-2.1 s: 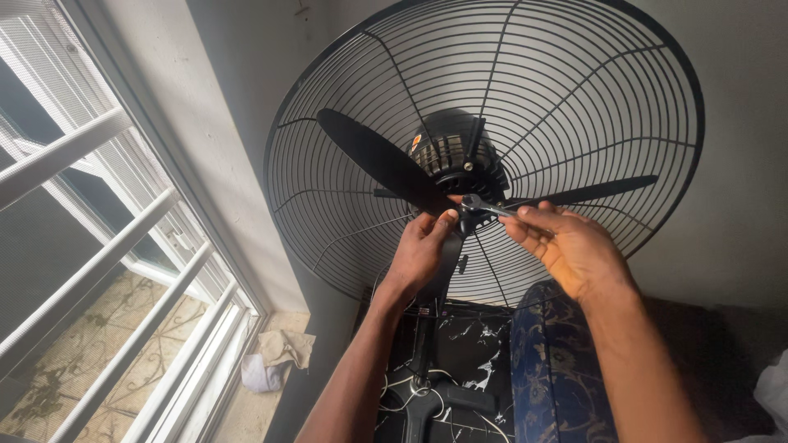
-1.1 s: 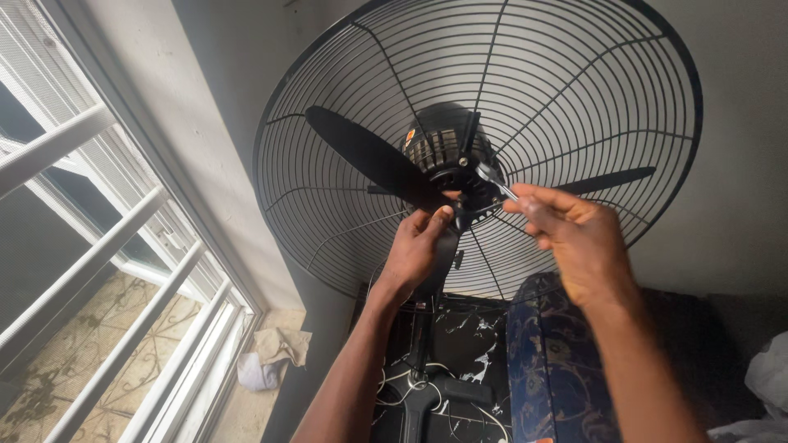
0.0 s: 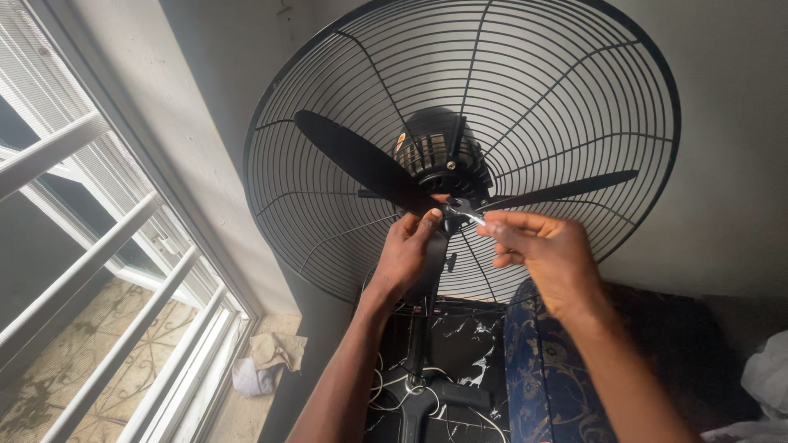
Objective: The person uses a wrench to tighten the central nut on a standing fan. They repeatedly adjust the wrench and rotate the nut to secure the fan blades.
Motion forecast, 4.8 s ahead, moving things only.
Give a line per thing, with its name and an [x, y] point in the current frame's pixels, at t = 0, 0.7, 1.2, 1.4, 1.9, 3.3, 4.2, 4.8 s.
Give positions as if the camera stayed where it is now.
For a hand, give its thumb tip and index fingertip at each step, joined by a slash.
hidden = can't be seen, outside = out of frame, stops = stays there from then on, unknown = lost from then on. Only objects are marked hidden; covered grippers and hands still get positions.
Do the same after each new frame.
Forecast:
silver open-ended wrench: [483, 221] [464, 231] [489, 215] [487, 213] [489, 212] [506, 220] [507, 205] [496, 208]
left hand: [436, 210]/[440, 233] [430, 214]/[434, 233] [433, 211]/[437, 230] [434, 212]/[437, 234] [432, 210]/[441, 224] [432, 210]/[438, 231] [433, 210]/[446, 200] [433, 212]/[440, 223]
right hand: [496, 227]/[491, 220] [469, 244]/[468, 220] [498, 210]/[491, 209] [495, 210]/[488, 208] [501, 208]/[492, 205] [511, 221]/[504, 207] [538, 201]/[531, 204] [524, 202]/[524, 205]

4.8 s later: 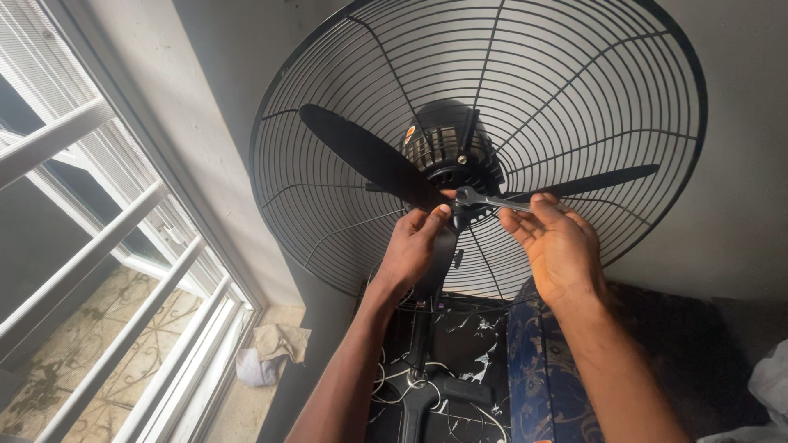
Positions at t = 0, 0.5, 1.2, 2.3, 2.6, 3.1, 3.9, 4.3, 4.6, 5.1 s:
silver open-ended wrench: [507, 204] [513, 205] [507, 213] [432, 227] [433, 232] [525, 199] [505, 217] [503, 220] [509, 221] [503, 224]
left hand: [442, 206]/[449, 218] [443, 206]/[450, 215] [444, 206]/[452, 222] [444, 222]/[436, 233] [438, 209]/[450, 200] [440, 203]/[448, 217] [443, 205]/[445, 229] [444, 204]/[446, 230] [445, 203]/[454, 218] [443, 205]/[446, 228]
right hand: [537, 198]/[536, 202] [546, 195]/[544, 192] [538, 207]/[534, 203] [430, 232]/[443, 230] [447, 249]/[450, 240] [563, 199]/[562, 191] [537, 219]/[535, 211] [533, 225]/[530, 214] [542, 230]/[540, 216] [532, 233]/[528, 220]

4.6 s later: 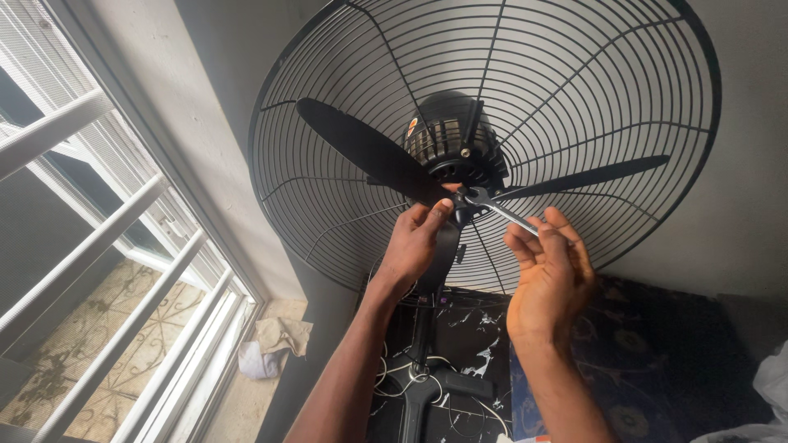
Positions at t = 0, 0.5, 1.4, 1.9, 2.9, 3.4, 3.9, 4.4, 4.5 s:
silver open-ended wrench: [512, 217] [506, 220] [420, 226] [532, 208] [477, 230] [456, 235] [523, 200] [515, 200] [516, 200]
left hand: [447, 198]/[456, 213] [445, 201]/[448, 223] [442, 206]/[456, 196] [443, 197]/[445, 224] [442, 201]/[451, 217] [438, 205]/[451, 202] [442, 201]/[448, 221] [443, 200]/[456, 200] [443, 201]/[453, 205]
right hand: [547, 226]/[545, 212] [536, 230]/[532, 216] [427, 249]/[434, 229] [539, 215]/[533, 200] [474, 243]/[476, 219] [437, 245]/[455, 214] [560, 194]/[546, 193] [547, 191]/[539, 195] [545, 191]/[537, 196]

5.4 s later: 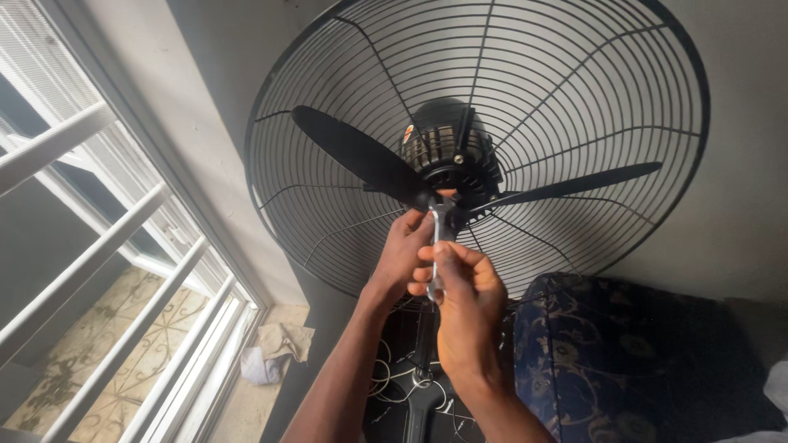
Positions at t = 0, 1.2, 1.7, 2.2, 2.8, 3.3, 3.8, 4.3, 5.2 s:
silver open-ended wrench: [437, 249] [497, 223] [429, 244] [509, 212] [526, 194] [510, 217] [497, 225] [446, 244] [517, 212]
left hand: [434, 210]/[449, 219] [440, 208]/[453, 199] [440, 210]/[454, 199] [441, 207]/[454, 203] [442, 207]/[455, 208] [444, 208]/[457, 202] [441, 208]/[454, 214] [439, 212]/[446, 231] [443, 207]/[445, 234]
right hand: [444, 253]/[436, 252] [521, 227]/[502, 217] [436, 253]/[443, 230] [526, 215]/[516, 209] [561, 203]/[554, 194] [549, 216]/[538, 208] [529, 227]/[504, 214] [447, 254]/[452, 231] [542, 208]/[519, 204]

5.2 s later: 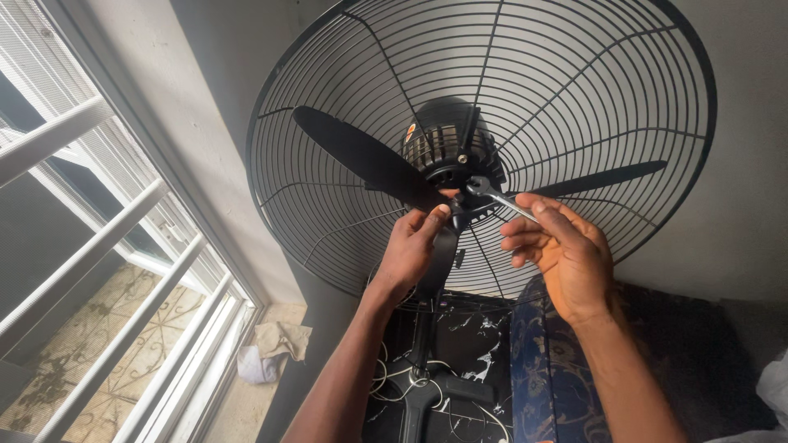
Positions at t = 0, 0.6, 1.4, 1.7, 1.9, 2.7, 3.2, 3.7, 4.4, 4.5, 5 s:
silver open-ended wrench: [518, 210] [508, 209] [478, 237] [449, 245] [475, 235] hidden hidden hidden [518, 417] stops
left hand: [444, 205]/[445, 232] [443, 208]/[454, 208] [443, 209]/[443, 233] [439, 212]/[438, 238] [437, 212]/[444, 229] [441, 209]/[438, 237] [448, 209]/[454, 228] [445, 209]/[444, 193] [484, 314]/[492, 316] [482, 312]/[490, 313] [515, 256]/[517, 265]
right hand: [543, 206]/[520, 203] [539, 204]/[521, 208] [486, 246]/[476, 225] [422, 255]/[440, 215] [451, 252]/[462, 210] [560, 236]/[528, 264] [522, 320]/[502, 335] [547, 377]/[526, 388] [589, 323]/[568, 324] [592, 319]/[570, 320] [577, 257]/[554, 259]

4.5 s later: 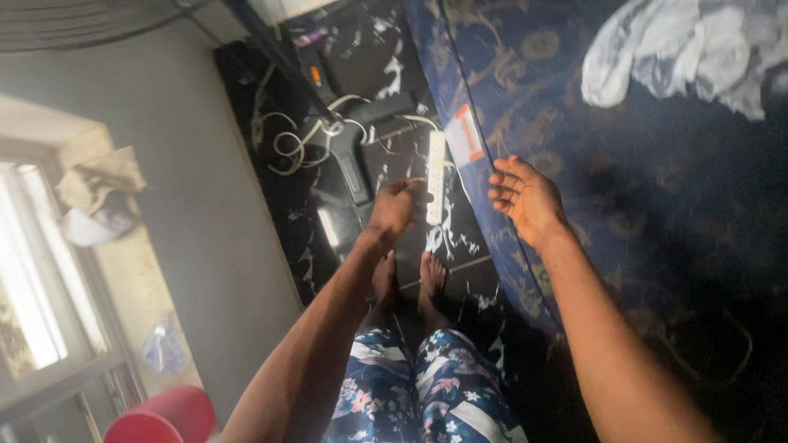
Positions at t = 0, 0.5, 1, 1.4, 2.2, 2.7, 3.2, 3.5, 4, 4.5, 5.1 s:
silver open-ended wrench: [435, 239] [435, 239] [435, 239] [438, 140] [437, 159] [419, 200] [354, 176] [320, 104] [328, 46] hidden hidden
left hand: [416, 184]/[425, 184] [433, 119]/[439, 128] [429, 115]/[425, 115] [436, 130]/[433, 126] [403, 168]/[408, 157] [409, 195]/[416, 185] [326, 157]/[314, 148] [329, 74]/[340, 84] [341, 75]/[356, 66] [356, 50]/[368, 34] [335, 57]/[355, 48]
right hand: [514, 159]/[497, 167] [490, 100]/[472, 111] [459, 124]/[455, 126] [448, 152]/[468, 130] [451, 181]/[456, 168] [435, 227]/[438, 218] [393, 184]/[386, 182] [388, 127]/[385, 127] [430, 74]/[424, 85] [458, 24]/[423, 34] [441, 23]/[430, 35]

